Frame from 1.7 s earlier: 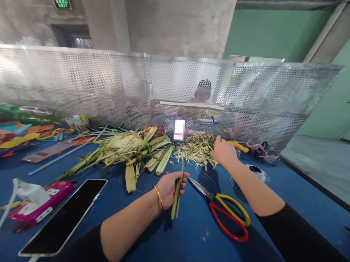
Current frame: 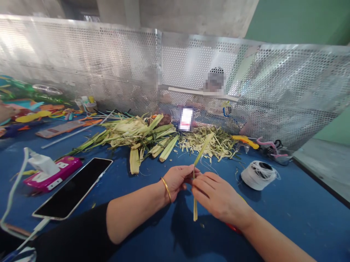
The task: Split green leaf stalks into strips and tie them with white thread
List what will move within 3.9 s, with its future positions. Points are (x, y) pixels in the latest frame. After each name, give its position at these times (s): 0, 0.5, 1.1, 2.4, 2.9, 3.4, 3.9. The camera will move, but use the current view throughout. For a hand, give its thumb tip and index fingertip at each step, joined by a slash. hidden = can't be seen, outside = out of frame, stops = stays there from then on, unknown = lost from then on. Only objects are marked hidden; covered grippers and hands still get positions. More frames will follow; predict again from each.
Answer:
split green leaf stalk: (195, 172) (204, 165) (196, 166) (195, 168) (201, 168) (206, 170) (201, 164)
left hand: (197, 164)/(199, 172) (200, 164)/(200, 179) (194, 164)/(196, 171) (194, 165)/(198, 170) (197, 167)/(200, 173) (210, 172)/(206, 183) (201, 163)/(203, 175)
right hand: (196, 191)/(193, 193) (209, 165)/(210, 170) (202, 175)/(203, 177) (198, 184)/(197, 187) (214, 161)/(215, 163) (211, 159)/(216, 163) (212, 165)/(213, 171)

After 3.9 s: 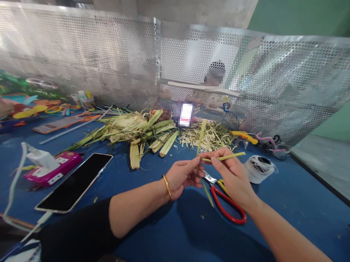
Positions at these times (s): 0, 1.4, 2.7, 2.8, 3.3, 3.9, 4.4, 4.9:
split green leaf stalk: (201, 159) (206, 174) (194, 165) (195, 167) (201, 174) (193, 170) (205, 172) (192, 171)
left hand: (201, 157)/(203, 169) (211, 169)/(213, 189) (196, 160)/(201, 163) (199, 161)/(202, 167) (211, 174)/(210, 181) (201, 166)/(201, 170) (209, 181)/(208, 190) (192, 159)/(198, 163)
right hand: (212, 159)/(213, 164) (214, 153)/(216, 160) (207, 168)/(205, 172) (207, 164)/(204, 164) (200, 164)/(207, 176) (190, 190)/(184, 186) (204, 163)/(206, 171) (195, 185)/(189, 183)

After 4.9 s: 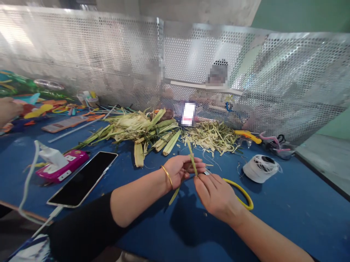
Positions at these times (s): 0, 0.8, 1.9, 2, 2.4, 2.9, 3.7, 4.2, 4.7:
split green leaf stalk: (195, 169) (196, 164) (203, 165) (200, 164) (200, 162) (208, 168) (208, 163) stops
left hand: (195, 157)/(201, 161) (201, 163)/(207, 163) (204, 162)/(210, 167) (200, 160)/(206, 164) (198, 157)/(203, 162) (213, 166)/(210, 179) (211, 170)/(209, 165) (205, 164)/(204, 160) (206, 166)/(205, 164)
right hand: (198, 182)/(193, 180) (191, 185)/(184, 179) (203, 162)/(209, 170) (203, 162)/(207, 169) (210, 168)/(205, 169) (211, 161)/(211, 171) (209, 160)/(212, 169) (216, 173)/(209, 163) (218, 165)/(212, 164)

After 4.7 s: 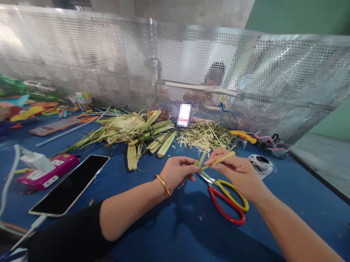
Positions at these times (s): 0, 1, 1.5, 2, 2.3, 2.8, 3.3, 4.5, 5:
split green leaf stalk: (201, 164) (204, 168) (203, 171) (205, 180) (209, 188) (207, 187) (202, 169) (203, 168) (194, 161)
left hand: (200, 168)/(199, 166) (202, 170)/(202, 167) (204, 174)/(201, 173) (206, 181)/(204, 183) (208, 193)/(210, 193) (209, 196)/(208, 195) (209, 175)/(202, 179) (208, 175)/(205, 177) (200, 164)/(199, 164)
right hand: (212, 167)/(206, 167) (210, 171)/(216, 182) (205, 168)/(208, 168) (202, 169)/(202, 173) (205, 164)/(208, 169) (208, 159)/(206, 164) (208, 168)/(209, 174) (214, 158)/(210, 159) (195, 182)/(189, 179)

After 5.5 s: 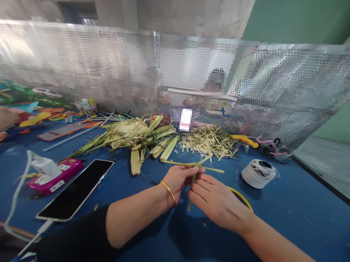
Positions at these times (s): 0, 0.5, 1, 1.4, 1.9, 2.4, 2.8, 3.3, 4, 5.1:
split green leaf stalk: (196, 167) (195, 164) (194, 165) (200, 171) (203, 179) (207, 195) (209, 200) (201, 176) (198, 170) (196, 173)
left hand: (202, 170)/(203, 170) (196, 164)/(196, 166) (196, 160)/(197, 167) (201, 162)/(204, 175) (208, 176)/(201, 182) (222, 190)/(218, 208) (219, 202)/(222, 214) (210, 171)/(206, 187) (202, 166)/(205, 173) (204, 171)/(201, 169)
right hand: (192, 196)/(190, 198) (207, 169)/(206, 170) (201, 177)/(203, 189) (211, 162)/(207, 166) (211, 162)/(211, 166) (201, 175)/(202, 181) (200, 170)/(207, 178) (213, 176)/(210, 181) (205, 189)/(198, 188) (195, 196)/(189, 193)

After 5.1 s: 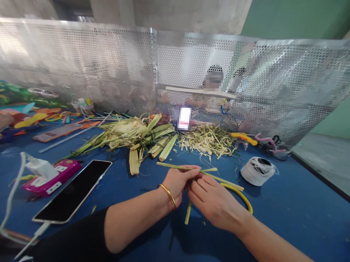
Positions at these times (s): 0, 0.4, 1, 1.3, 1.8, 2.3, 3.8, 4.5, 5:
split green leaf stalk: (195, 172) (194, 160) (194, 163) (192, 162) (199, 167) (202, 181) (197, 166) (194, 165) (199, 170)
left hand: (203, 170)/(200, 168) (193, 159)/(197, 159) (199, 163)/(193, 168) (195, 159)/(194, 165) (197, 161)/(200, 168) (209, 175)/(201, 186) (203, 166)/(202, 164) (197, 162)/(199, 161) (201, 165)/(200, 174)
right hand: (194, 196)/(188, 193) (206, 170)/(205, 166) (204, 174)/(204, 182) (204, 175)/(204, 184) (210, 164)/(208, 168) (217, 161)/(217, 156) (194, 179)/(196, 189) (197, 179)/(198, 190) (204, 166)/(205, 168)

